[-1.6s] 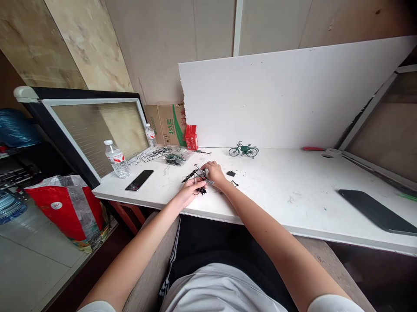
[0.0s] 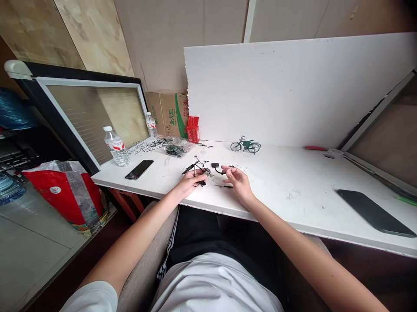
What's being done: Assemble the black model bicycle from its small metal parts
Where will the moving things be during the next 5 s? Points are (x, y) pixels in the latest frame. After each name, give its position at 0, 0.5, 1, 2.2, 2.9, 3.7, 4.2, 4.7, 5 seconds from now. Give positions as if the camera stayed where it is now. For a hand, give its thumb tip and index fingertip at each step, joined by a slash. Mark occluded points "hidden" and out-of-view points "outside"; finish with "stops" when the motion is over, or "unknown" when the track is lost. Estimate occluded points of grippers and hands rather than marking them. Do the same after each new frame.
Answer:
black model bicycle: (197, 168) (197, 168) (197, 168) (199, 170) (201, 172) (202, 173) stops
curved black fender: (220, 172) (223, 170) (222, 168) (228, 177) (216, 182) (213, 181) (212, 184) (210, 186) (209, 187)
left hand: (206, 176)/(206, 172) (206, 177)/(206, 172) (207, 177)/(206, 173) (199, 170)/(203, 174) (205, 172)/(209, 174) (207, 174)/(210, 176) (211, 177)/(215, 174) stops
right hand: (227, 170)/(226, 175) (232, 168)/(230, 174) (230, 172)/(231, 177) (231, 173)/(224, 168) (223, 181)/(213, 170) (219, 181)/(214, 171) (218, 183)/(216, 172) (214, 186)/(211, 187) (215, 187)/(208, 186)

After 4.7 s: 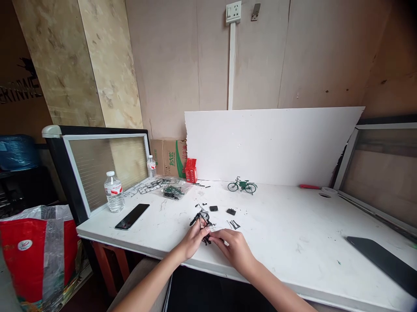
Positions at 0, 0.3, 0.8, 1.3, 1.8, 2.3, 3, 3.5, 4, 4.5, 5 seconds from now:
right hand: (212, 237)/(209, 239) (214, 239)/(205, 238) (218, 239)/(210, 240) (213, 237)/(210, 238) (214, 236)/(208, 233) (213, 237)/(208, 235) (213, 232)/(211, 232) (213, 231)/(212, 230) (213, 232)/(212, 231) (213, 234)/(211, 232) (210, 239)/(207, 236)

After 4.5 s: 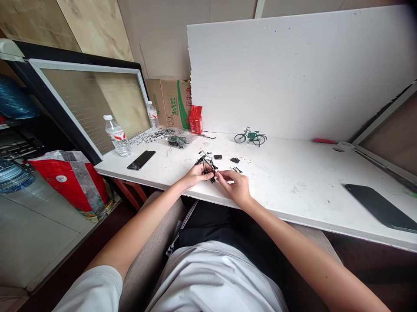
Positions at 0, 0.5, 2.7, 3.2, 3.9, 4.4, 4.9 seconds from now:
curved black fender: (214, 175) (211, 177) (216, 176) (217, 177) (219, 182) stops
small spoked wheel: hidden hidden hidden (224, 171) (219, 178) (218, 180) (217, 181)
right hand: (219, 175)/(216, 174) (215, 179)/(213, 177) (217, 230)/(205, 233) (227, 171)/(226, 173) (223, 175)/(222, 178) (222, 177)/(221, 179) (221, 176)/(219, 180)

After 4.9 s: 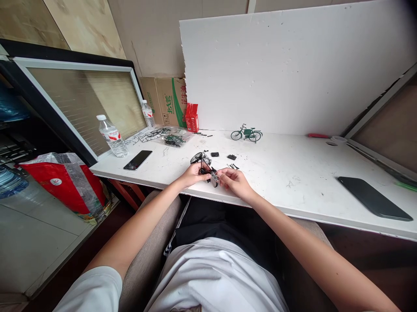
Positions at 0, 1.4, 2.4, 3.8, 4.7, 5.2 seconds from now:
small black screwdriver: (223, 175) (223, 175) (223, 175) (223, 175) (223, 166) (220, 166)
left hand: (212, 177)/(209, 170) (214, 167)/(214, 167) (213, 168)/(214, 161) (212, 169)/(211, 162) (207, 166)/(207, 162) (208, 167)/(208, 162)
right hand: (218, 173)/(216, 177) (215, 179)/(214, 175) (214, 180)/(213, 171) (227, 167)/(220, 170) (229, 165)/(227, 165) (226, 168)/(224, 166)

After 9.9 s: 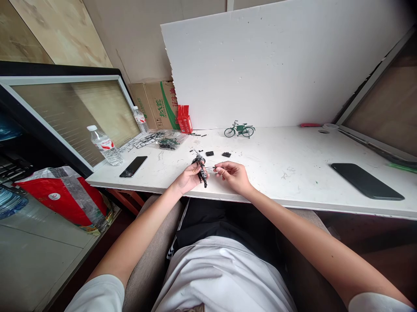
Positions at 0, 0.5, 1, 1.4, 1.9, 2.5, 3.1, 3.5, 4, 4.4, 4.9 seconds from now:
right hand: (217, 169)/(215, 168) (217, 168)/(215, 167) (217, 168)/(215, 167) (217, 168)/(216, 167) (218, 167)/(215, 168) (218, 166)/(216, 165) (218, 166)/(218, 170) (217, 167)/(218, 169) (216, 167)/(217, 174) stops

